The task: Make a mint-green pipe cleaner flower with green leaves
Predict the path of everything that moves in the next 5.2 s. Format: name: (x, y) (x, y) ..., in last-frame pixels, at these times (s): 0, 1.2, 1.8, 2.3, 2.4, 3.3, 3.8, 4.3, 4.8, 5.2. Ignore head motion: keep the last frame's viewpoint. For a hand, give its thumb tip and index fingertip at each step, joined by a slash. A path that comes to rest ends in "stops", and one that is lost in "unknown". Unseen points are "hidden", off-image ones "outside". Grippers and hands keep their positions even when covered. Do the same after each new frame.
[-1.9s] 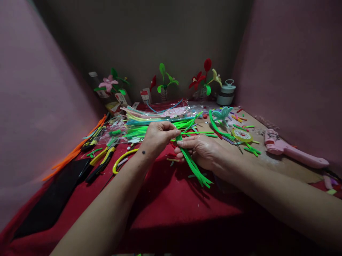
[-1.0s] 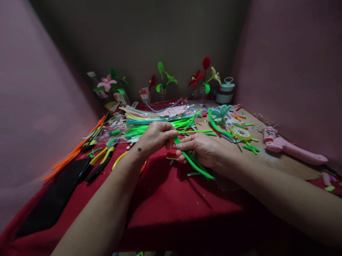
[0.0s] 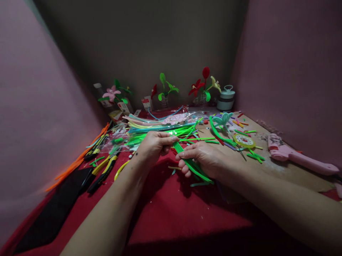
green pipe cleaner leaf bundle: (187, 161) (182, 151) (181, 151) (181, 149) (181, 149) (178, 151) (183, 146) (179, 146) (180, 141) (180, 138)
left hand: (180, 139)/(173, 145) (183, 143)/(171, 148) (182, 141)/(175, 148) (180, 137)/(169, 142) (175, 133)/(164, 139) (167, 130)/(161, 135) (183, 137)/(185, 139) (178, 133)/(178, 138) (185, 137)/(187, 141) (185, 136)/(187, 142)
right hand: (179, 157)/(178, 159) (180, 157)/(179, 159) (179, 150)/(176, 154) (179, 154)/(180, 156) (179, 156)/(180, 158) (178, 157)/(180, 161) (181, 153)/(182, 154) (179, 156)/(181, 159) (182, 151)/(181, 153) (182, 149)/(181, 152)

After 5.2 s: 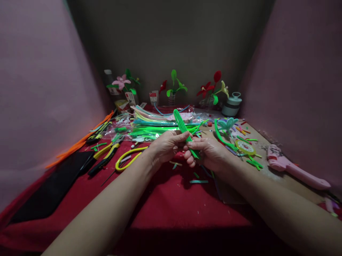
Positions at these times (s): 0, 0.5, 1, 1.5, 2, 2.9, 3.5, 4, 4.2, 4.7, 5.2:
green pipe cleaner leaf bundle: (186, 135) (183, 141) (183, 143) (182, 145) (184, 141) (179, 146) (181, 147) (182, 147) (184, 147) stops
left hand: (192, 134)/(193, 139) (177, 122)/(176, 125) (177, 126)/(174, 129) (177, 125)/(168, 131) (186, 133)/(178, 135) (170, 126)/(164, 129) (170, 128)/(167, 125) (171, 128)/(168, 124) (173, 125)/(171, 128) (175, 131)/(171, 132) (176, 130)/(173, 124)
right hand: (187, 146)/(185, 148) (185, 151)/(184, 155) (184, 152)/(184, 155) (182, 154)/(184, 158) (186, 151)/(184, 155) (183, 159)/(184, 165) (183, 158)/(184, 164) (186, 159)/(188, 165) (187, 159)/(187, 165) (188, 160)/(189, 167) (189, 161)/(193, 168)

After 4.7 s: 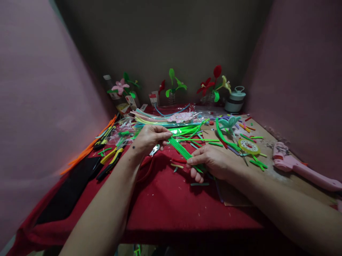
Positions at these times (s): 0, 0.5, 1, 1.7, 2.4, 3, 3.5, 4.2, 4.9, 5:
green pipe cleaner leaf bundle: (184, 153) (185, 152) (186, 157) (195, 170) (195, 165) (188, 158) (189, 154) (190, 147) stops
left hand: (173, 135)/(171, 136) (175, 134)/(171, 127) (177, 137)/(175, 130) (187, 143)/(187, 139) (185, 141)/(183, 135) (177, 136)/(174, 131) (181, 137)/(180, 138) (198, 148)/(187, 154) (192, 144)/(180, 147) (187, 137)/(180, 140)
right hand: (188, 163)/(189, 171) (189, 165)/(192, 172) (188, 170)/(188, 167) (184, 158)/(185, 160) (185, 161)/(186, 164) (186, 163)/(187, 168) (188, 162)/(189, 164) (191, 157)/(190, 158) (190, 159)/(191, 163) (191, 158)/(191, 161)

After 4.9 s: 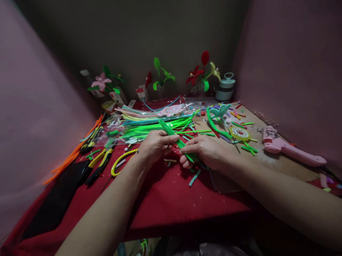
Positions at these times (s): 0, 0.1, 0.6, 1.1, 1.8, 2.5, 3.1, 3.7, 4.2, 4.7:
green pipe cleaner leaf bundle: (178, 142) (179, 141) (184, 150) (193, 161) (182, 147) (182, 147) (170, 135) (185, 146) (186, 147) (179, 142)
left hand: (182, 136)/(171, 141) (176, 130)/(170, 134) (184, 152)/(185, 152) (183, 155)/(182, 160) (175, 145)/(175, 152) (177, 147)/(177, 152) (201, 160)/(205, 151) (182, 149)/(182, 152) (179, 149)/(181, 154) (174, 144)/(175, 151)
right hand: (182, 152)/(182, 156) (182, 151)/(183, 155) (185, 156)/(187, 161) (185, 160)/(188, 163) (192, 129)/(196, 138) (186, 148)/(186, 153) (189, 146)/(190, 149) (188, 150)/(190, 156) (188, 150)/(191, 155) (186, 145)/(187, 145)

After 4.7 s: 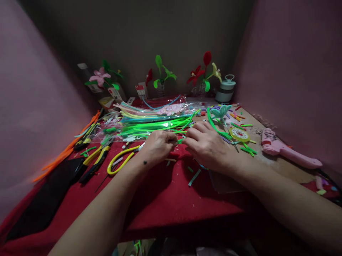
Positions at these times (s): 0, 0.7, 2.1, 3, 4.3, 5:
green pipe cleaner leaf bundle: (180, 142) (186, 142) (189, 138) (185, 142) (179, 130) (176, 130)
left hand: (174, 143)/(175, 150) (180, 144)/(183, 148) (181, 141)/(184, 147) (184, 145)/(181, 151) (189, 139)/(187, 140) (185, 133)/(175, 143)
right hand: (186, 145)/(187, 144) (183, 140)/(185, 144) (189, 148)/(192, 147) (187, 148)/(188, 155) (185, 145)/(190, 148) (184, 144)/(191, 151)

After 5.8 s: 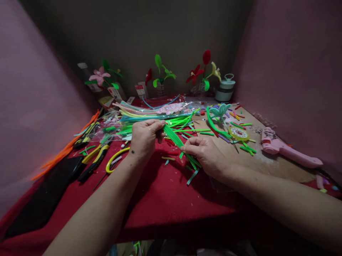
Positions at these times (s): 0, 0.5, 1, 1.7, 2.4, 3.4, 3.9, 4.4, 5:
green pipe cleaner leaf bundle: (175, 137) (176, 134) (174, 131) (190, 122) (199, 121) (203, 121) (204, 120) (205, 121) (207, 120)
scissors with yellow and red handles: (126, 156) (126, 156) (126, 156) (126, 156) (126, 156) (134, 156) hidden hidden (172, 152)
left hand: (166, 122)/(166, 129) (177, 125)/(170, 136) (186, 135)/(179, 142) (186, 138)/(183, 142) (189, 142)/(186, 148) (132, 161)/(136, 155) unknown
right hand: (181, 150)/(187, 158) (182, 147)/(187, 154) (183, 146)/(187, 152) (184, 137)/(189, 140) (186, 134)/(193, 138) (189, 130)/(192, 133) (189, 129)/(192, 130) (189, 130)/(192, 135) (190, 136)/(193, 140)

